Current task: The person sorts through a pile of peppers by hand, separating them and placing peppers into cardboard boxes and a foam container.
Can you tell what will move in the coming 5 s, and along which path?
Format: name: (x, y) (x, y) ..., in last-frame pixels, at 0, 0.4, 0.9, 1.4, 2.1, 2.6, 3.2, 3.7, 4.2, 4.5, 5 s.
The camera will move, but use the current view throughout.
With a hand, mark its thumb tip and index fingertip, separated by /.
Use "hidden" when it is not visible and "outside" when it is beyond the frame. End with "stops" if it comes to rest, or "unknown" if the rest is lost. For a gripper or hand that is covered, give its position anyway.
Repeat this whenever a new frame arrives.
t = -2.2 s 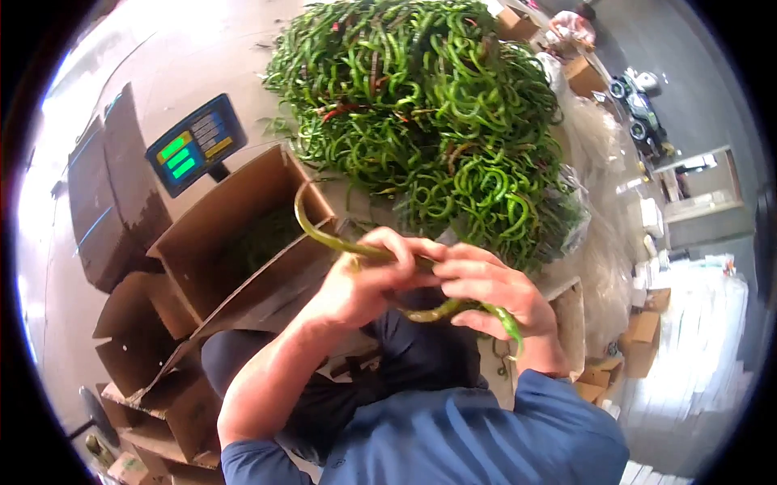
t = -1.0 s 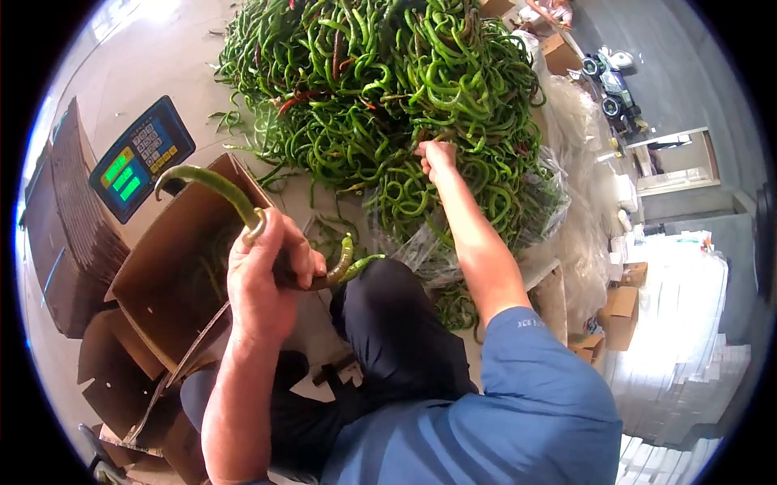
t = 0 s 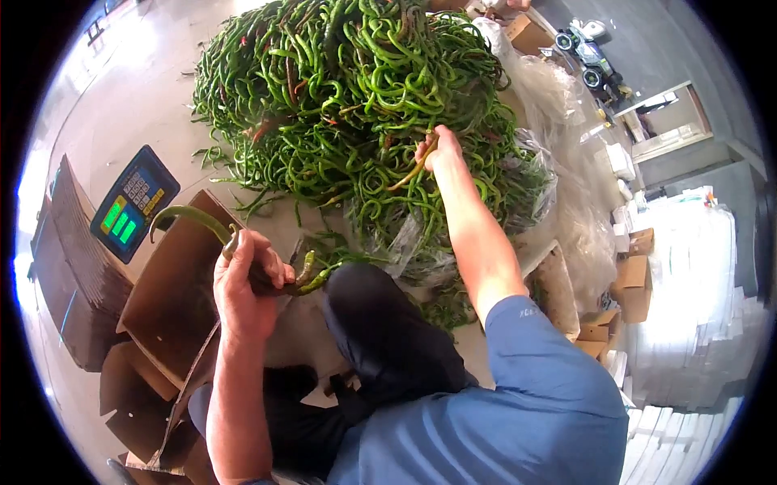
bunch of long green-brown peppers: (253, 257) (262, 258) (255, 254) (268, 249) (235, 229) (248, 234) (215, 262) (221, 276) (273, 243) (427, 250) (458, 249)
pair of brownish-green peppers: (416, 166) (408, 158) (423, 177) (424, 173) (332, 177) (227, 210) hidden hidden hidden hidden hidden
green pepper with orange tip: hidden hidden hidden hidden hidden hidden hidden (492, 191) (534, 198) (559, 173) (519, 179)
left hand: (241, 231)/(260, 243) (258, 236)/(272, 243) (251, 229)/(266, 238) (285, 236)/(294, 225) (207, 204)/(217, 189) (206, 203)/(229, 192) (173, 226)/(175, 241) (172, 238)/(185, 253) (225, 207)/(246, 216) (428, 214)/(426, 214) (480, 243)/(470, 239)
right hand: (437, 128)/(431, 137) (437, 127)/(430, 135) (446, 143)/(440, 143) (418, 207)/(420, 202) (314, 187)/(312, 172) (221, 194)/(220, 186) (521, 187)/(517, 186) (498, 203)/(500, 200) (534, 199)/(536, 197) (554, 181)/(559, 177) (512, 174)/(519, 173)

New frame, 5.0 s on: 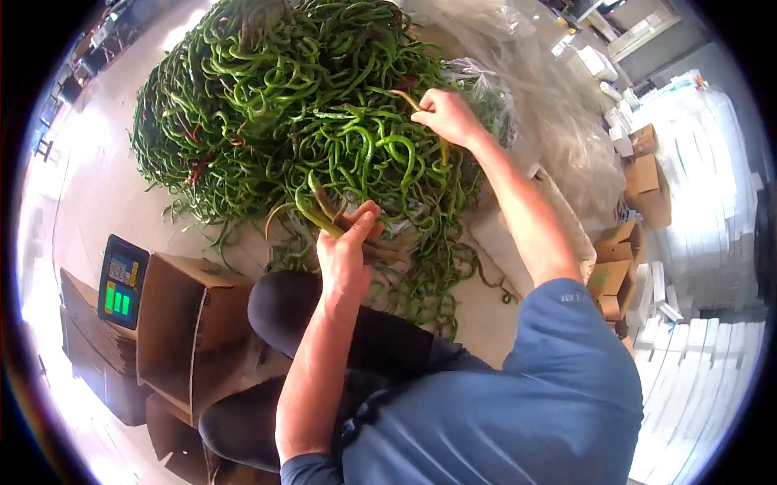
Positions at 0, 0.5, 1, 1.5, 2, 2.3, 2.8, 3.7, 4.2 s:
bunch of long green-brown peppers: (346, 228) (367, 213) (363, 229) (369, 223) (368, 218) (366, 222) (361, 223) (336, 231) (287, 248)
green pepper with orange tip: (427, 116) (454, 99) (339, 196) (355, 185) (361, 181) (358, 184) (358, 187) (314, 207) (250, 223)
handful of yellow-green peppers: hidden hidden hidden hidden hidden (479, 148) (473, 103) (470, 103) (362, 192)
left hand: (369, 213)/(360, 212) (398, 201)/(384, 194) (361, 201)/(363, 212) (376, 199)/(374, 210) (379, 197)/(379, 211) (379, 200)/(378, 210) (381, 204)/(378, 212) (336, 206)/(341, 209) (291, 226)/(288, 212)
right hand: (414, 116)/(426, 110) (439, 108)/(454, 100) (453, 139)/(462, 129) (471, 140)/(473, 144) (449, 137)/(444, 123) (465, 139)/(465, 136) (471, 107)/(476, 103) (474, 73)/(483, 78) (414, 163)/(410, 173)

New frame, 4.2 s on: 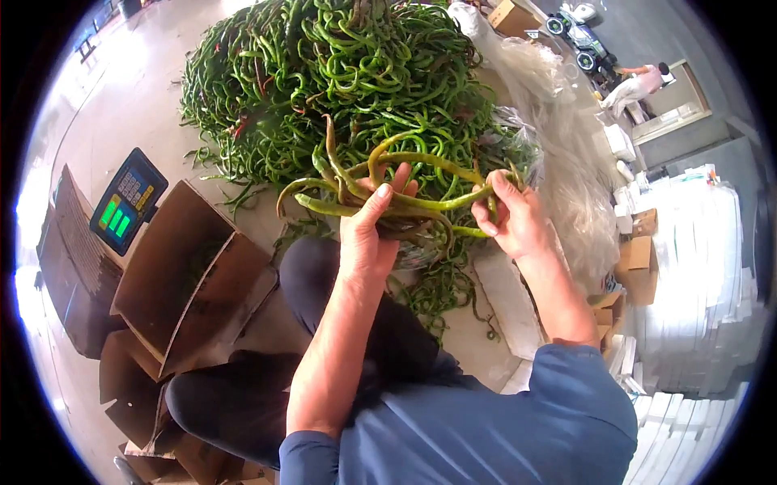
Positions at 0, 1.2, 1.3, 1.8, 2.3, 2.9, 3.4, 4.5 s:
bunch of long green-brown peppers: (370, 209) (374, 213) (380, 213) (394, 215) (411, 223) (415, 217) (431, 203) (435, 210)
handful of yellow-green peppers: (449, 184) (421, 215) (421, 222) (419, 242) (419, 224) (428, 235) (444, 222) (449, 235)
left hand: (388, 188)/(380, 178) (361, 176)/(360, 170) (371, 179)/(369, 171) (406, 196)/(399, 178) (414, 196)/(407, 186) (413, 197)/(402, 187) (432, 192)/(424, 188) (441, 197)/(434, 193)
right hand: (501, 175)/(492, 182) (457, 246)/(442, 227) (451, 252)/(437, 232) (487, 191)/(483, 173) (402, 145)/(400, 137) (494, 157)/(492, 158) (478, 162)/(478, 164) (459, 182)/(462, 185)

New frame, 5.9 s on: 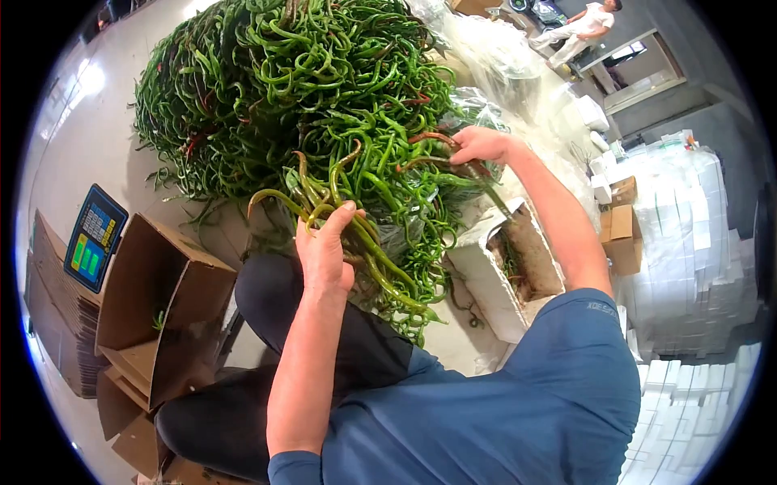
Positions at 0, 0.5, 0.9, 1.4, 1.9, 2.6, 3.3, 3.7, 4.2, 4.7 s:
bunch of long green-brown peppers: (344, 228) (344, 233) (330, 237) (335, 232) (329, 228) (316, 231) (324, 225) (326, 231) (331, 246) (325, 257)
handful of long red-brown peppers: (455, 155) (465, 133) (375, 199) (338, 176) (310, 167) (302, 162) (355, 160) (443, 168) (572, 240) (339, 247)
left hand: (350, 205)/(340, 202) (350, 214)/(337, 207) (341, 218)/(330, 204) (336, 214)/(340, 202) (312, 200)/(327, 185) (319, 208)/(323, 184) (332, 208)/(310, 188) (321, 204)/(311, 199) (326, 210)/(318, 205) (288, 215)/(314, 211)
right hand: (453, 160)/(453, 159) (454, 168)/(430, 140) (396, 208)/(394, 189) (359, 192)/(365, 183) (291, 168)/(305, 175) (307, 187)/(311, 175) (382, 171)/(368, 170) (453, 174)/(451, 174) (562, 239)/(564, 246) (347, 255)/(348, 219)

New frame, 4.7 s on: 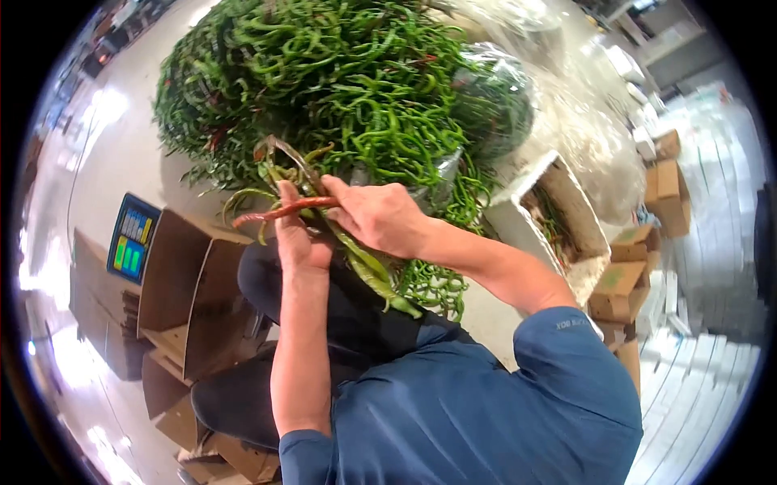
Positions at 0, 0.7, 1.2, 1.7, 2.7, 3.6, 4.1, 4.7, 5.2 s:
bunch of long green-brown peppers: (322, 218) (260, 220) (109, 393) (160, 411) hidden hidden hidden hidden hidden
handful of long red-brown peppers: (316, 204) (239, 216) (91, 384) hidden hidden hidden hidden hidden hidden
left hand: (281, 184)/(308, 177) (247, 198)/(262, 186) (94, 422)/(93, 405) (146, 433)/(149, 426) (129, 384)/(129, 385) (333, 193)/(331, 178) (342, 191)/(340, 177) (328, 195)/(324, 183) (338, 189)/(334, 177)
right hand: (336, 213)/(332, 178) (297, 230)/(273, 194) (343, 219)/(337, 204) (364, 235)/(358, 229) (440, 284)/(442, 280) (424, 244)/(429, 250) (452, 280)/(450, 279) (446, 243)/(448, 243) (446, 259)/(438, 248)

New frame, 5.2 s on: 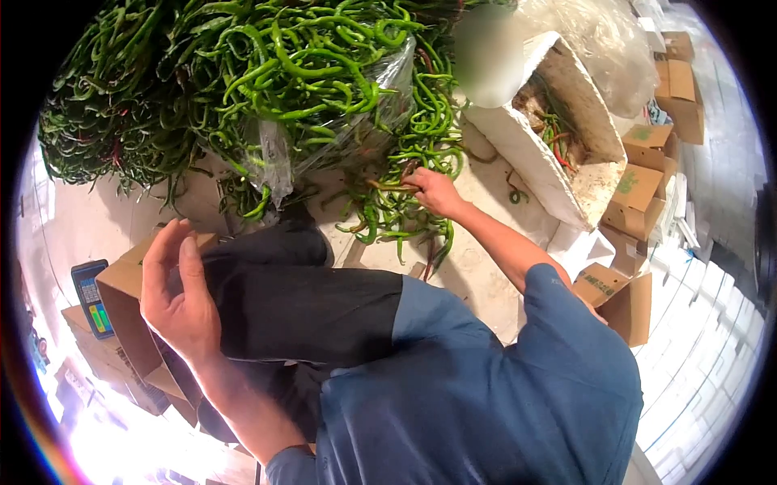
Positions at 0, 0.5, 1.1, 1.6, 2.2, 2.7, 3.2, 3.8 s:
dark red-brown pepper: (398, 186) (367, 200) (270, 204) (178, 261) (162, 277) (155, 289) stops
curved olive-brown peppers: hidden (350, 185) (433, 115) (354, 238) (348, 234) (351, 226) (355, 227) (342, 214)
left hand: (186, 242)/(177, 222) (308, 262)/(311, 205) (257, 205)/(262, 193) (143, 251)/(167, 232) (134, 272)/(156, 246) (131, 282)/(149, 258) (131, 281)/(146, 260) (131, 274)/(148, 254)
right hand: (417, 193)/(404, 182) (383, 238)/(374, 229) (412, 141)/(404, 137) (370, 247)/(368, 241) (360, 245)/(359, 236) (366, 239)/(365, 231) (377, 236)/(375, 229) (360, 220)/(361, 212)

